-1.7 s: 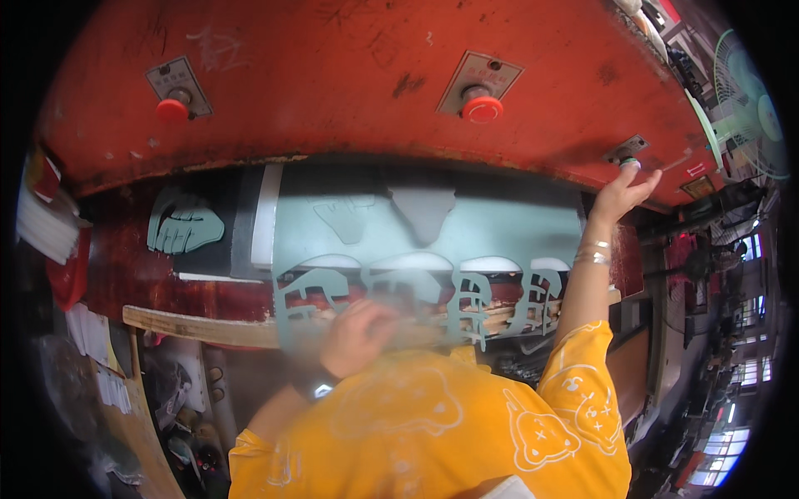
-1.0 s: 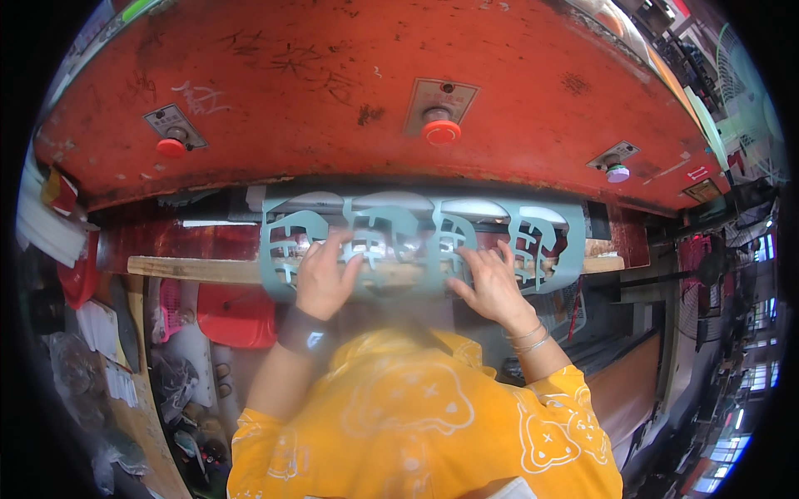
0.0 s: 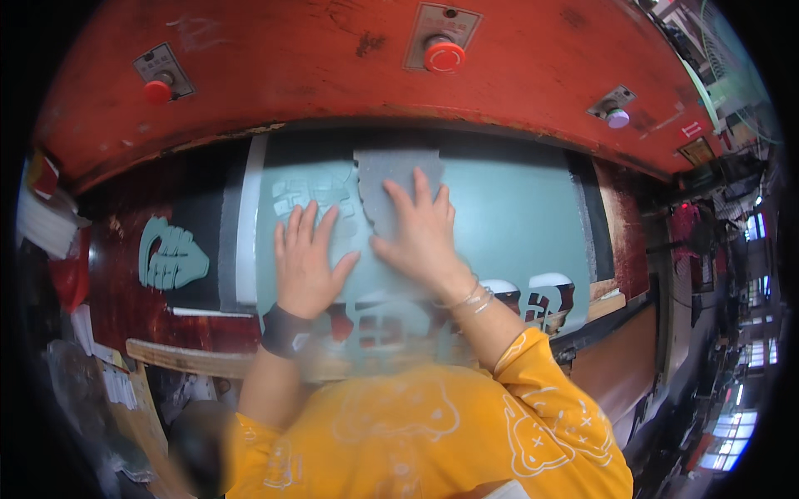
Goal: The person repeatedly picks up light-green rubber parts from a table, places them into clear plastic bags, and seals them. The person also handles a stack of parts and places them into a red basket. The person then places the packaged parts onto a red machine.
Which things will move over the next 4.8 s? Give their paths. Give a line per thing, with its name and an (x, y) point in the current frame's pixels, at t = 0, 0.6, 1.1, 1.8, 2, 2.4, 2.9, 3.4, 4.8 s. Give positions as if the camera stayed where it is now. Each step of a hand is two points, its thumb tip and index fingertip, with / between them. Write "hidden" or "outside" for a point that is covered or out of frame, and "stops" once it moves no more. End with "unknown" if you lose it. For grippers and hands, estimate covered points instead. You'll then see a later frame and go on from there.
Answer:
grey cutting die: (397, 190) (494, 203) (479, 193) hidden hidden hidden (478, 174) (534, 225) hidden
green rubber sheet with cutouts: (422, 256) (424, 269) (426, 236) (431, 188) (430, 189) (433, 200) (438, 239) (443, 269) (467, 339)
wood-edged sliding press table: (375, 262) (375, 262) (375, 262) (396, 207) (402, 208) (410, 210) (426, 239) (426, 239) (447, 323)
left hand: (351, 253)/(334, 209) (353, 275)/(336, 234) (343, 258)/(344, 230) (378, 206)/(373, 204) (378, 212)/(370, 211) (375, 218)/(367, 219) (378, 275)/(373, 245) (383, 286)/(377, 246) (406, 349)/(402, 334)
right hand: (377, 240)/(393, 181) (487, 242)/(501, 194) (541, 166)/(568, 144) (530, 188)/(540, 171) (489, 230)/(490, 205) (487, 242)/(487, 216) (454, 216)/(474, 169) (541, 249)/(533, 203) (576, 307)/(601, 284)

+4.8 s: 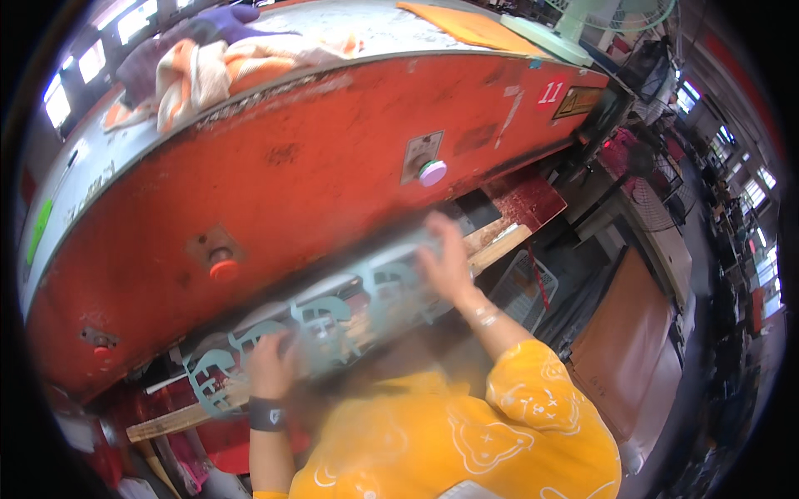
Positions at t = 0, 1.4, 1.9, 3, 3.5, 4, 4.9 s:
grey cutting die: hidden (419, 284) (510, 260) (523, 284) stops
green rubber sheet with cutouts: (325, 318) (359, 363) (364, 358) (405, 383) (400, 391) (393, 393) (383, 414)
bunch of green rubber cut parts: hidden hidden hidden (444, 333) (439, 324) (331, 277) (369, 355)
wood-edged sliding press table: (331, 322) (349, 343) stops
left hand: (292, 348)/(285, 337) (276, 429)/(254, 406) (239, 473)/(219, 462) (459, 381)/(476, 352) (400, 315)/(421, 303) (270, 258)/(288, 234) (325, 346)/(346, 345)
right hand: (420, 248)/(431, 214) (426, 331)/(431, 285) (513, 290)/(518, 258) (496, 343)/(489, 329) (452, 343)/(457, 331) (478, 324)/(475, 325) (481, 326)/(482, 320)

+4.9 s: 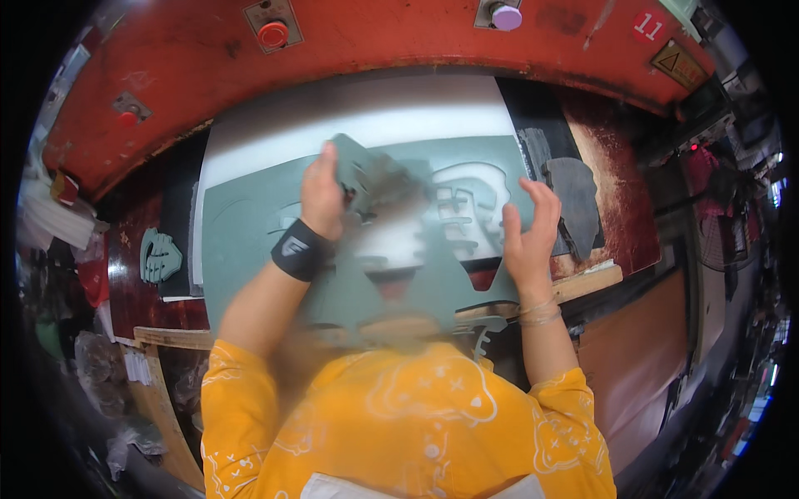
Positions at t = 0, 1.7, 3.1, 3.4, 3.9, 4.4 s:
green rubber sheet with cutouts: (362, 256) (345, 259) (338, 253) (334, 259) (312, 248) (324, 235)
bunch of green rubber cut parts: (377, 181) (265, 188) (207, 125) (196, 199) (232, 259) (178, 167)
left hand: (335, 148)/(358, 163) (227, 174)/(253, 161) (144, 118)/(171, 103) (215, 249)/(220, 234) (260, 312)/(263, 283) (135, 176)/(162, 177)
right hand: (510, 198)/(514, 194) (428, 210)/(433, 208) (350, 213)/(358, 217) (358, 216)/(362, 220) (369, 212)/(377, 217) (370, 209)/(379, 214)

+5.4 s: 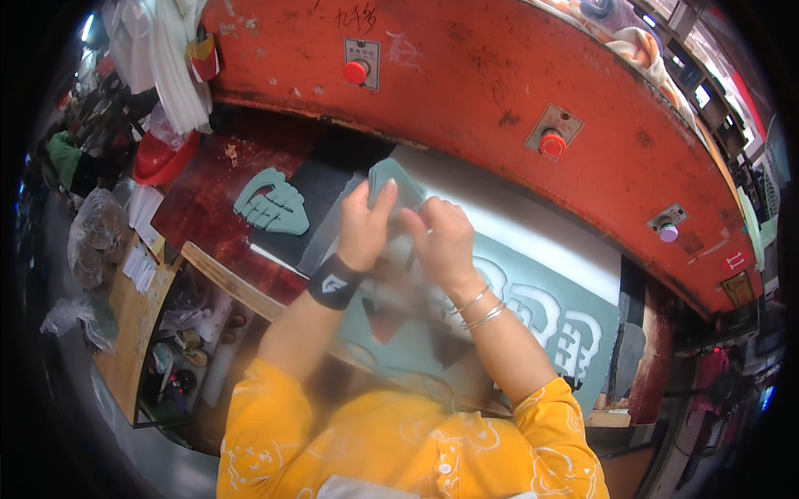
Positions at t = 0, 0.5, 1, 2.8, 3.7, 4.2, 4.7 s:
green rubber sheet with cutouts: (481, 312) (460, 303) (464, 310) outside outside stops
bunch of green rubber cut parts: (393, 200) (299, 90) (322, 182) hidden hidden hidden hidden
left hand: (390, 180)/(393, 182) (283, 42)/(295, 59) (306, 114)/(323, 130) (608, 481)/(621, 480) (458, 428)/(463, 427) outside outside
right hand: (404, 219)/(424, 225) (408, 290)/(415, 284) (368, 247)/(375, 203) outside (252, 463)/(251, 460) (211, 451)/(213, 444) (219, 453)/(228, 452)

